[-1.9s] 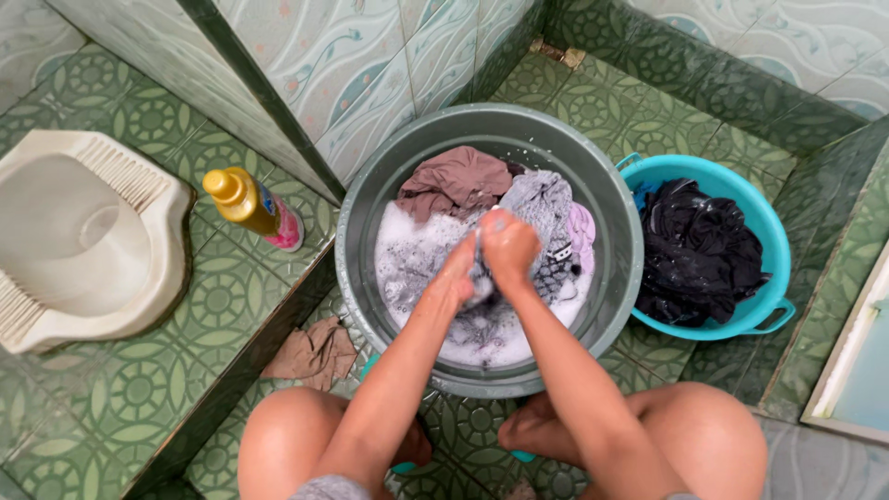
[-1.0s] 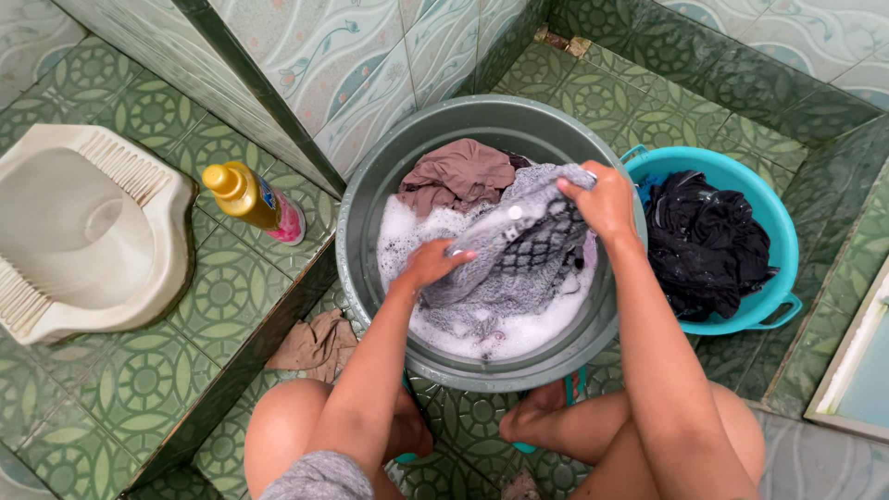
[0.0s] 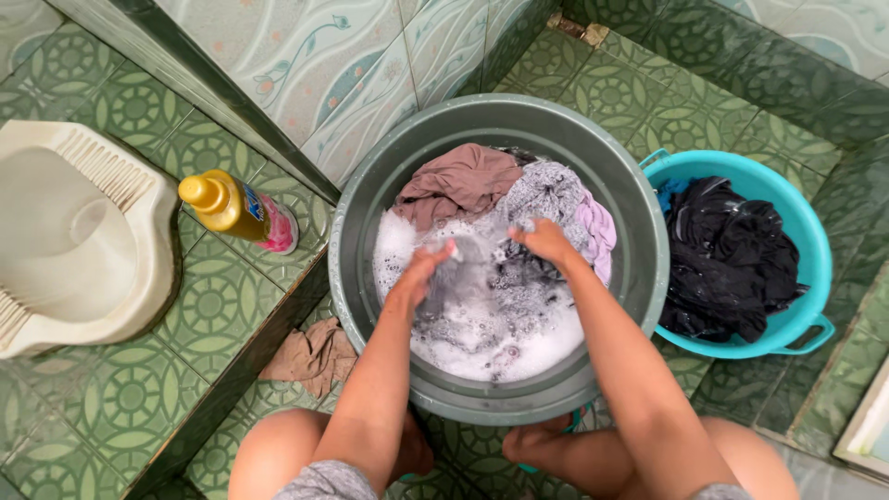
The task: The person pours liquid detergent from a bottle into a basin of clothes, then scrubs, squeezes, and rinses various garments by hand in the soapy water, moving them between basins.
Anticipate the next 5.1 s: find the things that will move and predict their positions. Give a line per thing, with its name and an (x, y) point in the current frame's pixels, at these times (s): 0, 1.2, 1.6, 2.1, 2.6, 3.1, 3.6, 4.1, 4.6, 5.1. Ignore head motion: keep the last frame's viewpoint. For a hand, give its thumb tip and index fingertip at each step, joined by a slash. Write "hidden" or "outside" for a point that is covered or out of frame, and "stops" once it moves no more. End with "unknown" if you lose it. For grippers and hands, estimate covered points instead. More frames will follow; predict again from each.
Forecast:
grey knitted garment: (503, 257) (502, 257) (499, 258) (505, 256) (487, 278) (488, 277) (491, 257) (494, 257) (521, 202) (494, 251)
left hand: (458, 251)/(459, 250) (480, 242)/(494, 250) (404, 242)/(372, 238) (461, 268)/(468, 265) (487, 192)/(494, 161) (483, 309)/(468, 282) (462, 315)/(451, 287) (489, 311)/(456, 248) (484, 265)/(469, 240) (468, 241)/(464, 247)
right hand: (514, 236)/(529, 217) (489, 208)/(503, 207) (515, 255)/(552, 234) (476, 292)/(483, 258) (506, 188)/(507, 168) (506, 291)/(515, 241) (476, 294)/(479, 264) (501, 239)/(527, 226) (556, 102)/(545, 93) (492, 316)/(517, 282)

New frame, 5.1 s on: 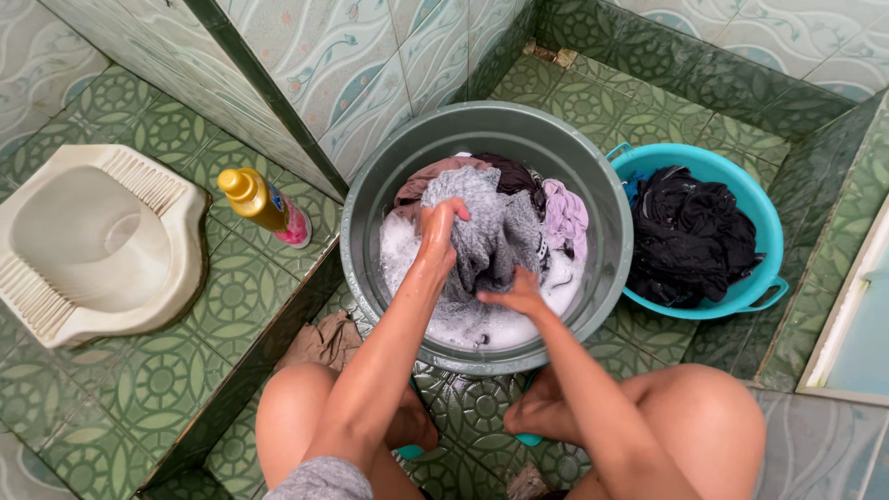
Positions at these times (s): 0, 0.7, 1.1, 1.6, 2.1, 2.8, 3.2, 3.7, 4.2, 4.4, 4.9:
grey knitted garment: (483, 233) (484, 223) (482, 218) (482, 225) (498, 233) (493, 233) (493, 237) (496, 242) (492, 243) (490, 245) (504, 266)
left hand: (460, 216)/(457, 222) (401, 204)/(378, 206) (451, 263)/(451, 234) (425, 228)/(435, 207) (470, 233)/(487, 239) (477, 240)/(489, 243) (415, 228)/(400, 227) (480, 227)/(497, 228) (468, 231)/(483, 231) (506, 272)/(502, 281) (467, 260)/(453, 214)
right hand: (485, 300)/(506, 269) (564, 160)/(564, 152) (511, 288)/(507, 269) (541, 188)/(534, 169) (450, 238)/(457, 235) (502, 210)/(507, 216) (509, 273)/(516, 261) (482, 225)/(492, 212) (483, 230)/(497, 244) (505, 246)/(520, 244) (484, 281)/(491, 260)

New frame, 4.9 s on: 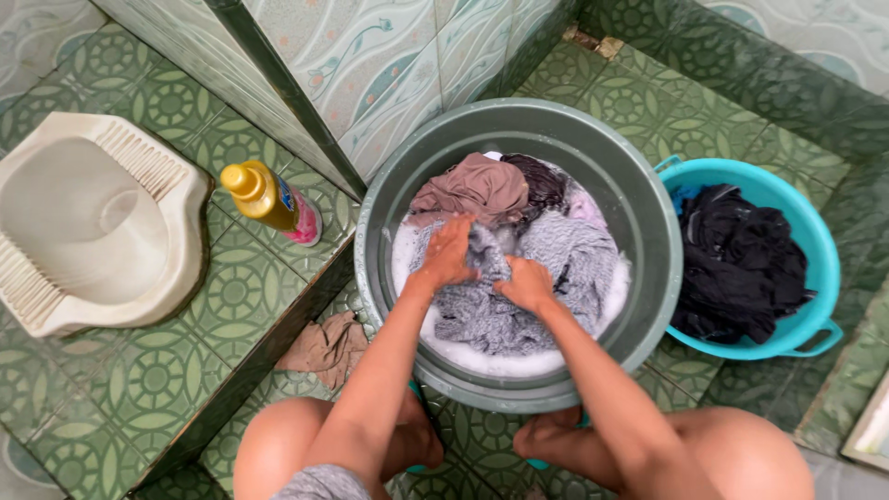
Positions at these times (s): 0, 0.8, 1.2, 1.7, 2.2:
grey knitted garment: (521, 278) (508, 253) (517, 197) (503, 264) (527, 235)
left hand: (482, 268)/(471, 218) (494, 187)/(483, 135) (507, 226)/(510, 204) (466, 215)/(493, 211) (450, 220)/(490, 217)
right hand: (498, 291)/(507, 268) (548, 129)/(545, 128) (558, 37)/(564, 8) (486, 331)/(574, 250) (570, 257)/(587, 226)

